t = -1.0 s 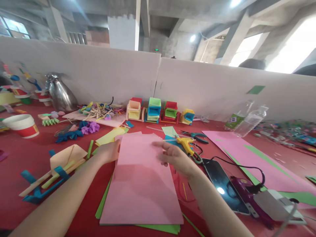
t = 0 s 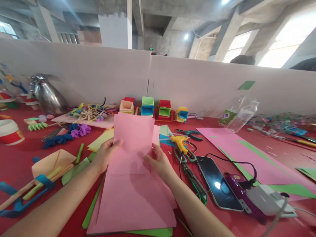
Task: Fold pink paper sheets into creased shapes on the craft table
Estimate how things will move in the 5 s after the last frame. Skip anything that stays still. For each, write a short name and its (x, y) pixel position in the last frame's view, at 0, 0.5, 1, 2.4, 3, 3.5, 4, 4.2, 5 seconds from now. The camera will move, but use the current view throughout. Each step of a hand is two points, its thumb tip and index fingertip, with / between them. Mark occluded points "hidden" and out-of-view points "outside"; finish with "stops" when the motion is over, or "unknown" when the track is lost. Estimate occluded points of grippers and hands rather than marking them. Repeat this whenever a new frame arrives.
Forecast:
small pink paper sheet: (131, 144) (179, 140) (193, 158) stops
large pink paper sheet: (134, 190) (132, 170) (128, 173) (132, 179) (135, 183) (133, 185) (131, 185) (131, 184) (125, 170)
left hand: (123, 141)/(124, 141) (121, 141)/(120, 142) (113, 144)/(115, 136) (122, 145)/(124, 149) (125, 147)/(122, 154) (122, 151)/(120, 155) (121, 149)/(119, 156) (119, 148)/(121, 152) (109, 145)/(110, 150)
right hand: (143, 154)/(146, 145) (191, 147)/(189, 142) (160, 173)/(153, 153) (138, 157)/(139, 160) (140, 154)/(141, 157) (141, 154)/(139, 158) (142, 154)/(140, 158) (144, 153)/(142, 158) (150, 147)/(149, 153)

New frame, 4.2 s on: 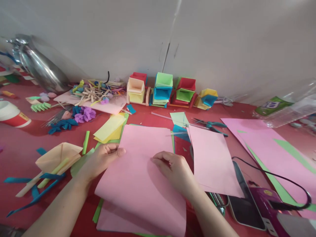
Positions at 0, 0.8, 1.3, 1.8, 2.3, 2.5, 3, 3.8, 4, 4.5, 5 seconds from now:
large pink paper sheet: (139, 186) (134, 169) (140, 182) (138, 187) (138, 187) (138, 188) (138, 187) (138, 183) stops
left hand: (126, 151)/(128, 152) (115, 145)/(117, 146) (132, 175)/(138, 154) (137, 213)/(151, 192) (137, 212)/(151, 194) (136, 213)/(150, 194) (138, 212)/(151, 193) (141, 216)/(150, 189) (142, 216)/(150, 188) stops
right hand: (156, 159)/(153, 162) (164, 152)/(161, 157) (164, 156)/(162, 161) (164, 160)/(161, 164) (165, 162)/(161, 163) (165, 163)/(161, 165) (166, 162)/(163, 165) (167, 160)/(165, 164) (167, 159)/(165, 164) (167, 160)/(166, 164) (173, 165)/(172, 154)

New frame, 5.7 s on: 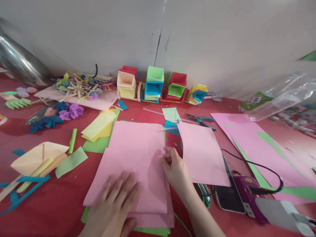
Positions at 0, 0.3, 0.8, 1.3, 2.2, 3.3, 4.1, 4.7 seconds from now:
large pink paper sheet: (130, 179) (130, 179) (130, 178) (131, 178) (133, 181) (132, 182) (132, 183) (132, 186)
right hand: (165, 159)/(163, 150) (164, 159)/(164, 149) (165, 157)/(163, 148) (147, 218)/(139, 202) (140, 234)/(137, 211) (141, 233)/(135, 216) outside/(108, 213) outside/(156, 222)

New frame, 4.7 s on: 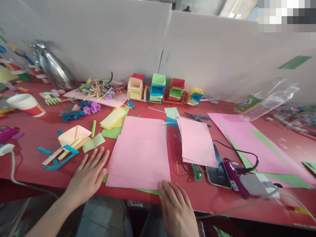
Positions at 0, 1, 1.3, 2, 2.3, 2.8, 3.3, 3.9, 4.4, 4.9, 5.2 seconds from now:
large pink paper sheet: (140, 160) (139, 157) (138, 157) (143, 143) (144, 139) (145, 137) (145, 136) (145, 136) (145, 143) (151, 152) (156, 144)
left hand: (104, 170)/(109, 152) (140, 146)/(142, 139) (138, 144)/(140, 138) (130, 137)/(123, 136) (130, 121)/(130, 121) (132, 121)/(133, 124) (132, 121)/(134, 122) (132, 122)/(135, 124) (136, 125)/(133, 128) (142, 134)/(139, 137) (134, 123)/(133, 124)
right hand: (164, 198)/(158, 185) (163, 148)/(164, 143) (162, 142)/(158, 139) (163, 131)/(163, 133) (169, 127)/(169, 128) (171, 126)/(171, 127) (170, 126)/(171, 127) (171, 125)/(172, 128) (165, 128)/(166, 124) (163, 129)/(161, 134) (170, 125)/(169, 129)

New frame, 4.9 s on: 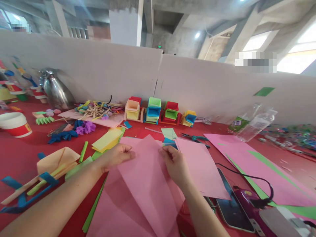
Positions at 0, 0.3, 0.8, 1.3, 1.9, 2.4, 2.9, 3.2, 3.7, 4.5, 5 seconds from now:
large pink paper sheet: (148, 179) (154, 170) (157, 164) (153, 169) (151, 167) (150, 168) (149, 166) (138, 177) (135, 219) (150, 175) (157, 186)
left hand: (138, 155)/(135, 160) (130, 143)/(128, 145) (129, 139)/(129, 140) (132, 141)/(131, 142) (138, 148)/(136, 148) (131, 141)/(130, 142) (133, 143)/(133, 145) (134, 148)/(131, 152) (148, 171)/(135, 174) (124, 159)/(118, 164) (114, 138)/(120, 143)
right hand: (161, 150)/(160, 156) (168, 146)/(167, 150) (176, 143)/(172, 146) (167, 145)/(164, 149) (167, 145)/(164, 148) (165, 146)/(163, 149) (165, 146)/(163, 149) (163, 147)/(162, 145) (149, 165)/(147, 168) (174, 146)/(172, 148) (179, 144)/(178, 147)

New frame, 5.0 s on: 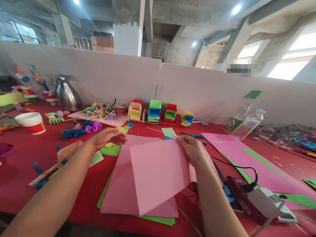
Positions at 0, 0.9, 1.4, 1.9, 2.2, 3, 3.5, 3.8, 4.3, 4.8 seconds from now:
large pink paper sheet: (159, 173) (144, 150) (144, 164) (151, 162) (153, 154) (141, 172) (141, 182) (136, 178) (136, 181) (135, 180)
right hand: (177, 137)/(177, 140) (160, 142)/(159, 145) (148, 146)/(147, 158) unknown

